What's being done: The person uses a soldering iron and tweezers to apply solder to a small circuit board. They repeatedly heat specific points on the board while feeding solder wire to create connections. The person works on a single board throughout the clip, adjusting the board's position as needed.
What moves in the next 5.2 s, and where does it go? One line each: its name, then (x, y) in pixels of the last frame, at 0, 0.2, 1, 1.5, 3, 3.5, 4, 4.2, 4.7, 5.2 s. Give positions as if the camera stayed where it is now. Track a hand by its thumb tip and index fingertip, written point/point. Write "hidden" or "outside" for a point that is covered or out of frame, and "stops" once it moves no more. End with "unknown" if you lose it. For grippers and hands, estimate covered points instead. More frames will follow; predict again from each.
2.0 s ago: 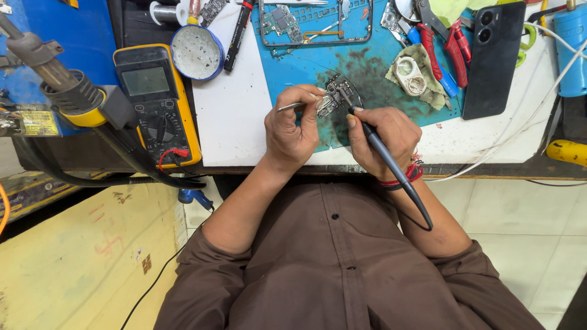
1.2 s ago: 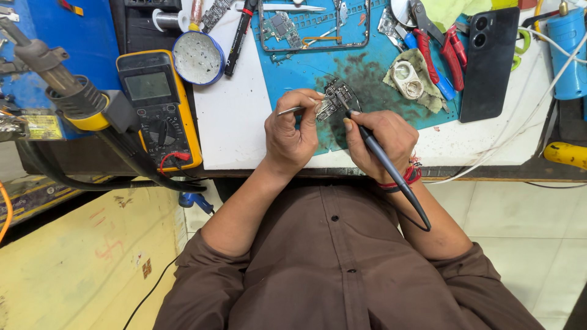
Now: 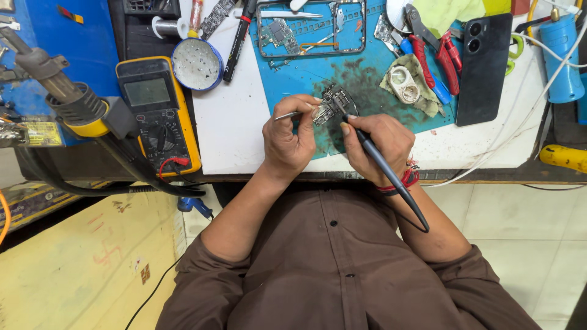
soldering iron with dark grey handle: (378, 158) (377, 158) (378, 157) (381, 157) (381, 156) (381, 156) (381, 157) (380, 156) (391, 157) (398, 157)
right hand: (345, 125)/(354, 119) (345, 124)/(353, 121) (347, 123)/(355, 120) (351, 121)/(360, 121) (351, 119)/(360, 120) (350, 120)/(360, 120) (350, 121)/(358, 122) (350, 122)/(358, 121) (356, 118)/(365, 118) (351, 124)/(365, 119)

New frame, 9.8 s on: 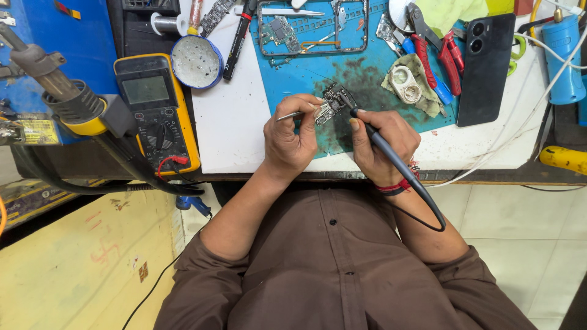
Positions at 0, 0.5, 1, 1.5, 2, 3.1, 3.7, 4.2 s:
soldering iron with dark grey handle: (391, 155) (389, 156) (348, 133) (348, 139) (391, 153) (385, 168) stops
metal tweezers: (301, 113) (302, 113) (268, 133) (256, 142) (282, 102) (290, 110) stops
small phone circuit board: (333, 104) (333, 104) (327, 103) (324, 103) (320, 97) stops
left hand: (316, 105)/(307, 104) (316, 106)/(307, 105) (281, 125)/(271, 125) (274, 130)/(267, 120) (305, 103)/(304, 98) (316, 111)/(311, 107) stops
right hand: (352, 118)/(362, 116) (355, 119)/(362, 119) (345, 119)/(335, 93) (330, 124)/(335, 101) (360, 126)/(367, 115) (351, 136)/(354, 132) stops

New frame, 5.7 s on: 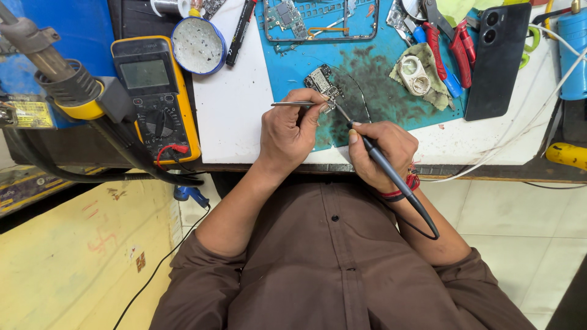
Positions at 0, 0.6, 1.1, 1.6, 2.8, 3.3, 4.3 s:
right hand: (354, 131)/(359, 127) (354, 131)/(359, 126) (356, 124)/(369, 116) (351, 128)/(357, 127) stops

